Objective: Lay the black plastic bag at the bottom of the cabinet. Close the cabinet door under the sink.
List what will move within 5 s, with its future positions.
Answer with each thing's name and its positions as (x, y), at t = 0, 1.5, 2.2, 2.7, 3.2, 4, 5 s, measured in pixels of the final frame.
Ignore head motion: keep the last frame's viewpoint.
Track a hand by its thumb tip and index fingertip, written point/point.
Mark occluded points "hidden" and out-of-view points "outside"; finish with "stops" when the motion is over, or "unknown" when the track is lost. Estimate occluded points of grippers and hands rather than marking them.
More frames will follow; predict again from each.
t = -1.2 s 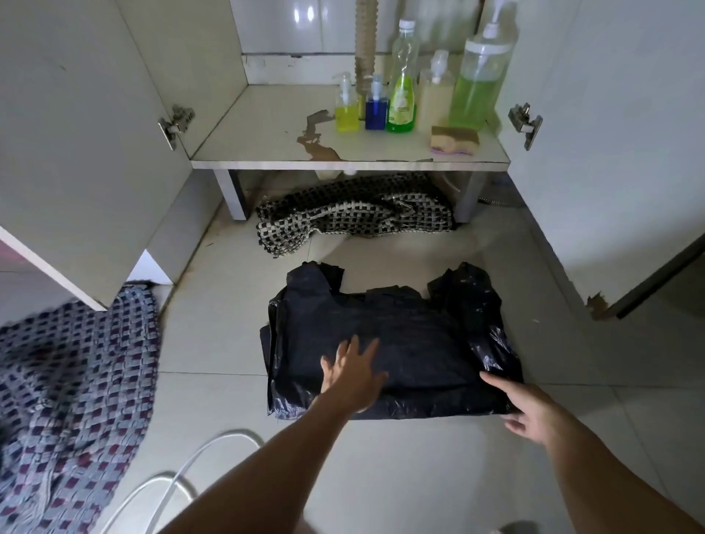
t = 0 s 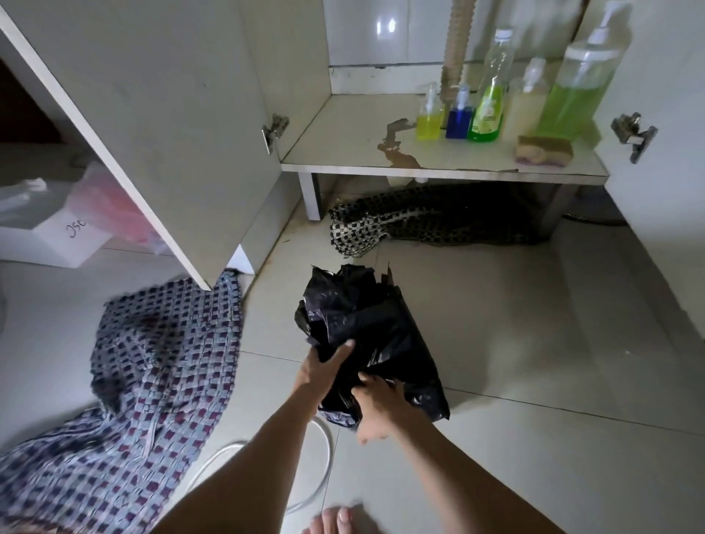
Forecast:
black plastic bag: (369, 339) (387, 352) (370, 165) (357, 110) (356, 148) (349, 137) (340, 129)
left hand: (354, 336)/(342, 349) (381, 338)/(376, 348) (349, 109)/(340, 126) (339, 51)/(327, 66) (342, 127)/(333, 106) (327, 134)/(320, 114) (431, 210)/(422, 207)
right hand: (365, 437)/(359, 400) (420, 353)/(424, 353) (394, 134)/(399, 131) (374, 95)/(382, 95) (369, 138)/(381, 149) (368, 128)/(382, 139) (444, 208)/(447, 204)

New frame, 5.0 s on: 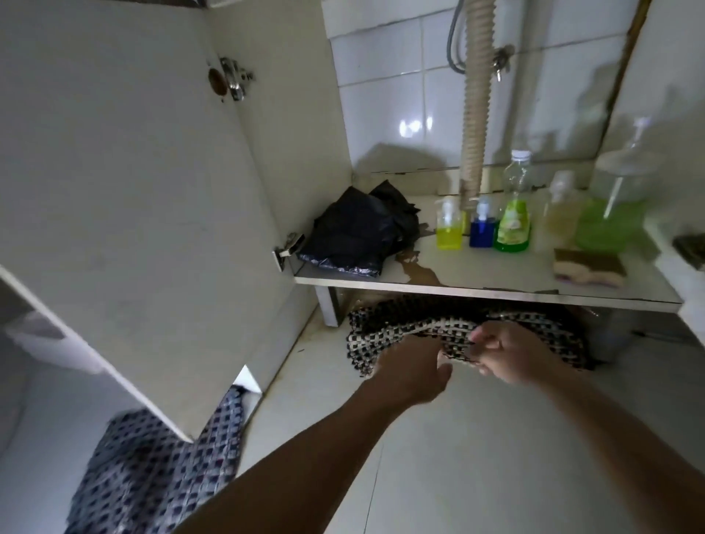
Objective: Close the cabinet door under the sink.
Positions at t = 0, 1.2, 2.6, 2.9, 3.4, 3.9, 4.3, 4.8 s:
light wood-grain cabinet door: (132, 209) (228, 224) (334, 149) (331, 147) (326, 136) (318, 148) stops
left hand: (448, 359)/(439, 349) (48, 245)/(43, 225) (427, 151)/(415, 78) (428, 162)/(418, 86) (458, 144)/(443, 82) unknown
right hand: (465, 353)/(468, 349) outside outside outside/(449, 13) (477, 81)/(491, 33) unknown

